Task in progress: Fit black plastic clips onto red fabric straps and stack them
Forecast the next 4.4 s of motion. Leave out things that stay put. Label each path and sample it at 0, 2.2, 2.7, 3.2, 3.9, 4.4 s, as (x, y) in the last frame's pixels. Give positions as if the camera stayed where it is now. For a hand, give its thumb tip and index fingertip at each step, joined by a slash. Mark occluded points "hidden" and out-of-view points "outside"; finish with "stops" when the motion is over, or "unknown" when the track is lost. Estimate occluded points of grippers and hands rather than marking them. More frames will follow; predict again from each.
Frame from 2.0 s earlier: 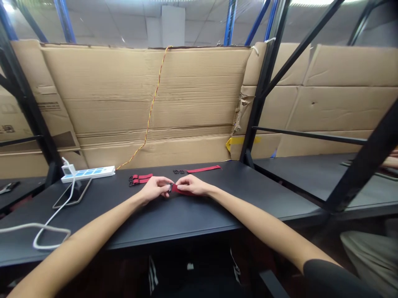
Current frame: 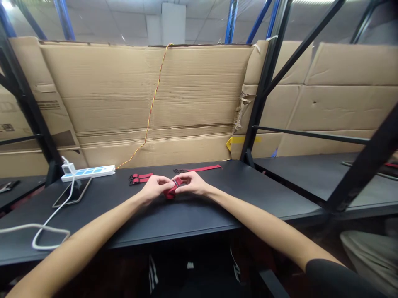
red fabric strap with black clips: (172, 190) (152, 183) (140, 185) stops
red fabric strap: (205, 168) hidden (164, 189) (161, 194) (152, 200) (167, 196)
black plastic clip: (183, 171) (183, 171) (182, 172) (181, 181) (178, 185) (175, 191)
left hand: (175, 185)/(175, 187) (145, 189)/(149, 190) (174, 193)/(169, 197) (169, 193)/(170, 194) (171, 190)/(169, 195) (176, 193)/(169, 198)

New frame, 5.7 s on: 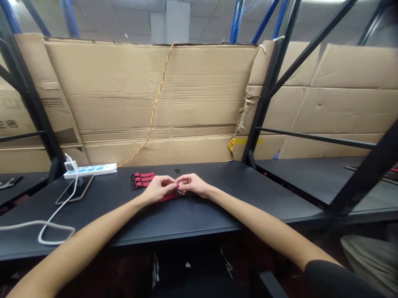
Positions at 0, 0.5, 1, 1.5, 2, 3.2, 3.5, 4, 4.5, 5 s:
red fabric strap: (168, 197) (174, 192) (175, 186) (174, 185) (172, 179) (178, 182) (183, 188) (170, 194) (167, 196) (176, 179)
black plastic clip: (179, 192) (177, 193) hidden hidden hidden (181, 181) hidden hidden hidden hidden
black plastic clip: (178, 171) (178, 171) (178, 171) (178, 171) (178, 171) (178, 171) (178, 171) (165, 183) (169, 187) (167, 188)
left hand: (178, 185)/(178, 187) (179, 186)/(173, 187) (177, 183)/(176, 184) (176, 183)/(175, 184) (177, 186)/(176, 187) (173, 185)/(175, 183) (174, 190)/(177, 192) (169, 187)/(170, 182) (167, 187)/(168, 188) (168, 187)/(168, 186)
right hand: (178, 189)/(175, 185) (178, 187)/(172, 183) (177, 192)/(171, 185) (178, 188)/(171, 182) (179, 189)/(172, 183) (186, 177)/(186, 174) (189, 173)/(188, 170) (171, 188)/(166, 186) (172, 199)/(175, 193) (177, 181)/(175, 183)

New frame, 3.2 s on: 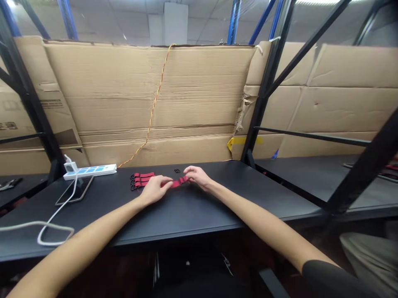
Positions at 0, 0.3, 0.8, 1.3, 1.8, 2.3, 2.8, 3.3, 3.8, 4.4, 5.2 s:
red fabric strap: (178, 182) (183, 188) (170, 193) (167, 196) (176, 179) (174, 185) (172, 185) (172, 190) (171, 189) (175, 184) (176, 186)
black plastic clip: (177, 171) (177, 171) (164, 183) (169, 187) (167, 188) (168, 189) (171, 186) (170, 188) (170, 191) (167, 187) hidden
left hand: (173, 185)/(174, 183) (174, 190)/(177, 192) (168, 187)/(170, 182) (167, 187)/(168, 188) (168, 186)/(168, 186) (172, 184)/(170, 186) (173, 187)/(175, 183) (174, 189)/(175, 187) (172, 186)/(168, 189) (168, 174)/(167, 178) (172, 184)/(171, 189)
right hand: (186, 177)/(185, 174) (189, 173)/(187, 170) (171, 188)/(166, 186) (172, 198)/(175, 193) (177, 181)/(175, 182) (177, 187)/(173, 189) (175, 186)/(175, 190) (174, 190)/(175, 194) (173, 190)/(176, 193) (179, 188)/(178, 180) (172, 193)/(168, 180)

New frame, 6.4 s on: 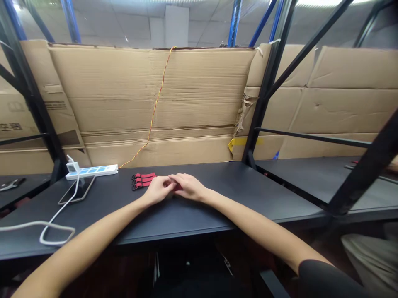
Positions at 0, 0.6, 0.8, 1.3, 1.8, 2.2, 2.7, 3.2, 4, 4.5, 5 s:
left hand: (177, 184)/(172, 192) (174, 177)/(173, 182) stops
right hand: (174, 193)/(169, 180) (175, 187)/(171, 172) (175, 185)/(171, 176) (175, 186)/(172, 177) (177, 190)/(172, 179) (177, 187)/(172, 177) (177, 187)/(174, 177) (176, 187)/(174, 176) (177, 187)/(173, 176) (176, 188)/(172, 176) (177, 190)/(172, 180)

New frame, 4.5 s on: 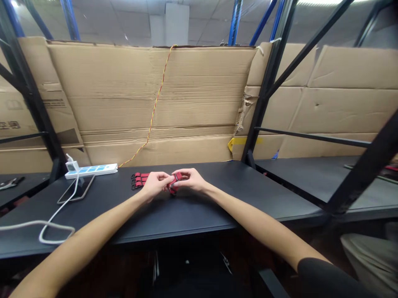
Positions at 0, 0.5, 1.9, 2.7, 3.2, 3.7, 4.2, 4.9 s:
red fabric strap: (175, 180) (176, 181) (173, 179) (175, 182) (173, 188) (153, 186) (150, 180) (150, 180)
black plastic clip: (173, 195) (172, 195) hidden hidden hidden hidden (139, 184) (139, 184)
left hand: (176, 178)/(173, 184) (176, 180)/(173, 183) (174, 184)/(175, 177) (170, 188)/(172, 181) (167, 192)/(168, 190) (141, 192)/(146, 190) (173, 187)/(173, 180) unknown
right hand: (176, 187)/(172, 176) (177, 189)/(171, 179) (179, 177)/(178, 175) (180, 182)/(180, 180) (179, 180)/(179, 181) (181, 182)/(179, 183) (176, 190)/(174, 181) unknown

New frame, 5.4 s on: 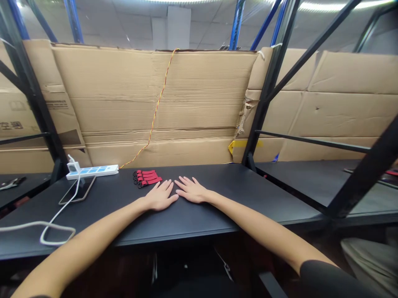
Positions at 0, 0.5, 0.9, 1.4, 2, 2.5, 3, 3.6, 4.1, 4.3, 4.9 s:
red fabric strap: (150, 181) (150, 181) (150, 181) (155, 179) (173, 190) (175, 190) (174, 186) (167, 187) (174, 191) (181, 185) (200, 176)

